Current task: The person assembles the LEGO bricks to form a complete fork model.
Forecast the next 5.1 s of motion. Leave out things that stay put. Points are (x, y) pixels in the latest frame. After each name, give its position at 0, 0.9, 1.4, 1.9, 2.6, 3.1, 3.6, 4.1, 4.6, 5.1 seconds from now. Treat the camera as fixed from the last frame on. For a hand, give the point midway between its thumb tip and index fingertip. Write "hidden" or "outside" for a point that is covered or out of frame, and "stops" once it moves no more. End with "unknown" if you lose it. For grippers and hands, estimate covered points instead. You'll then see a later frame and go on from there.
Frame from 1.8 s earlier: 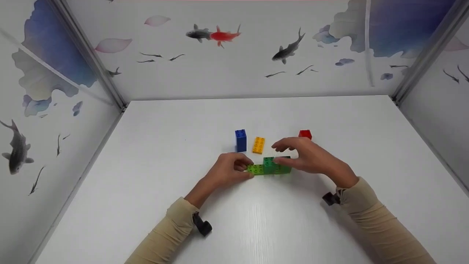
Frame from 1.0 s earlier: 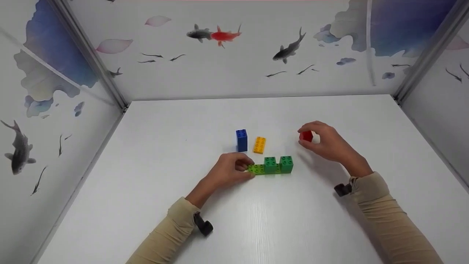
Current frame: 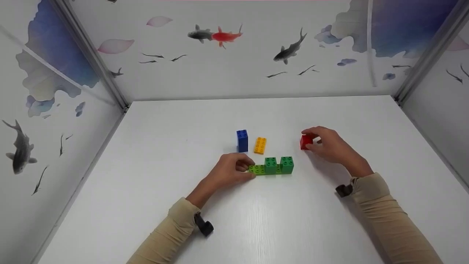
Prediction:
red square brick: (306, 142) (297, 144) (290, 142) (281, 144) (272, 147) (263, 151) (257, 157) (255, 164) stops
right hand: (307, 141) (298, 143) (291, 142) (283, 145) (274, 149) (266, 153) (261, 159) (257, 166) stops

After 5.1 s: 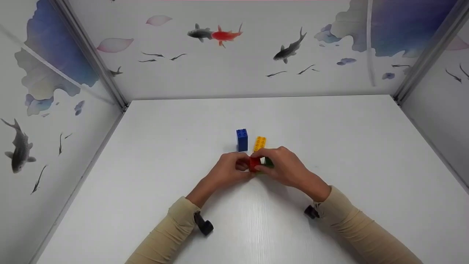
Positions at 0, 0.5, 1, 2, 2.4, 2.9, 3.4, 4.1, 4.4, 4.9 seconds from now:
right hand: (257, 165) (258, 165) (259, 165) (258, 165) (258, 165) (258, 165) (259, 165) (260, 166) (262, 165) (275, 168)

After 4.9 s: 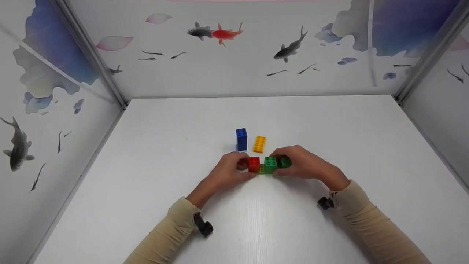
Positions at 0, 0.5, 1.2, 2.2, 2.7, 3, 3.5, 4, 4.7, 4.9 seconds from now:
red square brick: (254, 164) (257, 162) (276, 142) (280, 138) (273, 143) (266, 150) (259, 157) (257, 155) stops
lime plate with two green bricks: (270, 166) (274, 165) (292, 146) (297, 144) (290, 149) (283, 154) (276, 160) (273, 159) stops
yellow flat brick: (259, 144) (259, 144) (259, 144) (267, 148) (272, 161) (271, 165) (270, 170) stops
left hand: (258, 170) (259, 168) (264, 154) (271, 153) (269, 160) (267, 160) (264, 161) (258, 158) stops
right hand: (275, 168) (278, 166) (298, 150) (302, 147) (295, 152) (289, 156) (282, 163) (287, 161) (292, 164) (292, 165)

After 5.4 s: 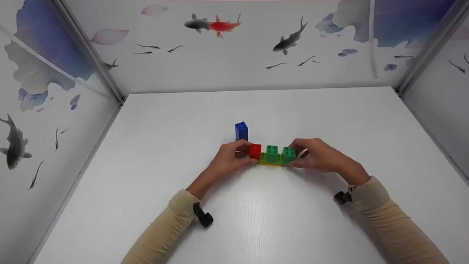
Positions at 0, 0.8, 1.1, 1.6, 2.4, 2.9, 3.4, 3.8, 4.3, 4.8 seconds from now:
red square brick: (255, 152) (255, 152) (255, 153) (255, 153) (255, 153) (255, 153) (255, 153) (255, 149) (254, 145) (256, 132)
lime plate with two green bricks: (272, 156) (272, 157) (272, 157) (272, 156) (271, 156) (271, 156) (271, 156) (272, 152) (271, 146) (273, 136)
yellow flat brick: (270, 164) (270, 164) (270, 164) (270, 164) (270, 164) (270, 164) (271, 163) (271, 160) (271, 154) (272, 145)
tall blue brick: (241, 132) (241, 132) (241, 132) (241, 132) (241, 132) (242, 134) (244, 135) (244, 135) (245, 136) (252, 144)
left hand: (258, 156) (258, 157) (258, 157) (258, 157) (245, 127) (244, 130) (245, 131) (245, 131) (246, 132) (253, 137)
right hand: (292, 161) (292, 161) (291, 160) (291, 159) (291, 159) (291, 160) (291, 158) (291, 154) (293, 148) (294, 140)

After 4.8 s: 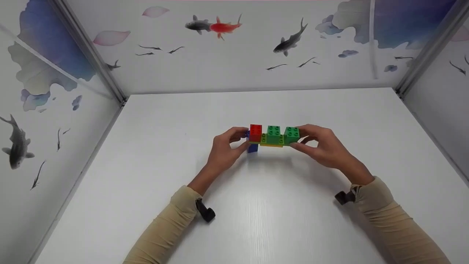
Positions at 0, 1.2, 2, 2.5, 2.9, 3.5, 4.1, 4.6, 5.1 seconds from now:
tall blue brick: (252, 144) (269, 156) stops
left hand: (253, 137) (268, 147) (258, 139) (257, 141) stops

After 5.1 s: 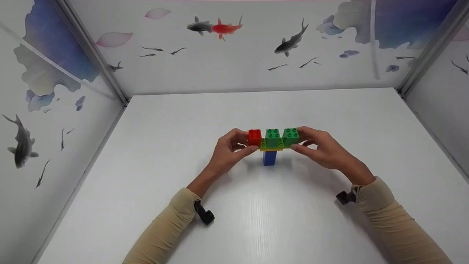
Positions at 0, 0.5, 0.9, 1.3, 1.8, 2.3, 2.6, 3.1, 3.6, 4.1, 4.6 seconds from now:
red square brick: (254, 137) (254, 137) (253, 136) (254, 137) (254, 137) (254, 138) (253, 136) (253, 130) (254, 127) (256, 125) (256, 130)
lime plate with two green bricks: (273, 140) (272, 140) (272, 140) (272, 140) (272, 141) (272, 141) (271, 139) (271, 134) (271, 131) (271, 130) (271, 134)
yellow flat brick: (272, 150) (272, 150) (271, 150) (271, 151) (271, 151) (271, 150) (271, 149) (270, 144) (271, 140) (272, 137) (272, 141)
left hand: (258, 143) (257, 143) (257, 141) (257, 141) (257, 143) (257, 144) (257, 143) (256, 135) (255, 130) (256, 128) (257, 133)
right hand: (292, 142) (292, 143) (293, 145) (293, 145) (292, 145) (292, 144) (292, 141) (293, 133) (294, 128) (293, 131) (292, 136)

